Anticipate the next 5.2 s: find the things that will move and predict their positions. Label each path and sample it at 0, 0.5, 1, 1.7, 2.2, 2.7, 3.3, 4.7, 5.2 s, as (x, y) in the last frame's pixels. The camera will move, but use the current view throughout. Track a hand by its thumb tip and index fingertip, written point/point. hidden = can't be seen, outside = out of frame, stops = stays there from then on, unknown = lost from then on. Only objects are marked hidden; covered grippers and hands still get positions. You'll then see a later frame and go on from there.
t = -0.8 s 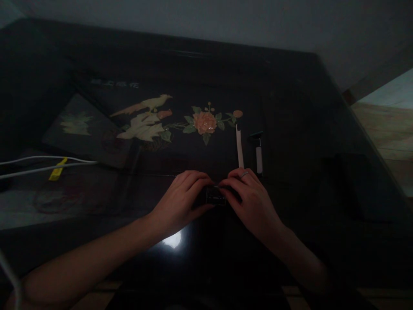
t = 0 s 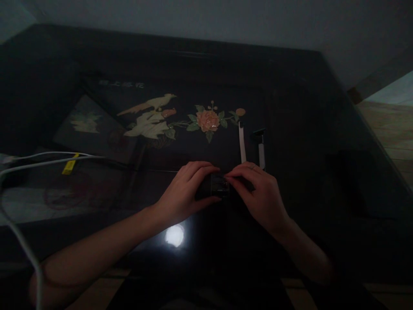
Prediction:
black razor blade cartridge: (220, 179) (219, 186) (217, 185) (218, 191) (222, 175) (220, 184) (218, 184) hidden hidden
left hand: (216, 198)/(218, 172) (218, 198)/(223, 175) (215, 193)/(214, 177) (213, 191)/(226, 190) (205, 178)/(211, 174) (213, 193)/(216, 174) (213, 196)/(219, 178) (211, 197)/(220, 185) (211, 196)/(221, 184)
right hand: (228, 176)/(223, 180) (218, 185)/(220, 190) (218, 184)/(220, 192) (225, 189)/(223, 189) (237, 174)/(236, 178) (226, 180)/(222, 183) (223, 183)/(221, 185) (223, 194)/(222, 174) (224, 194)/(222, 174)

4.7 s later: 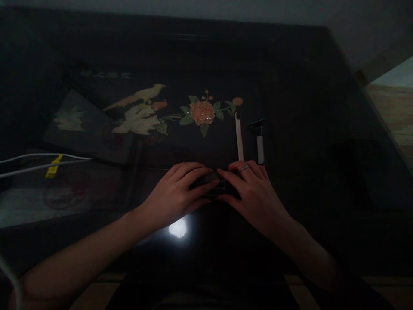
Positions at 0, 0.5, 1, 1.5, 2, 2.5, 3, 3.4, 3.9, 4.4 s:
clear plastic razor cartridge case: (216, 185) (217, 186) (216, 184) (213, 183) (219, 178) (286, 143) stops
left hand: (207, 197)/(216, 183) (206, 195)/(216, 182) (207, 194)/(210, 174) (207, 194)/(211, 172) (205, 191)/(209, 162) (202, 183)/(213, 172) (201, 182)/(211, 176) (200, 182)/(212, 177) (200, 183)/(213, 178) (199, 183)/(211, 181)
right hand: (220, 192)/(217, 171) (220, 192)/(218, 171) (220, 190)/(218, 171) (219, 190)/(213, 170) (223, 185)/(217, 164) (290, 150)/(292, 134) (289, 147)/(292, 134) (261, 157)/(262, 157) stops

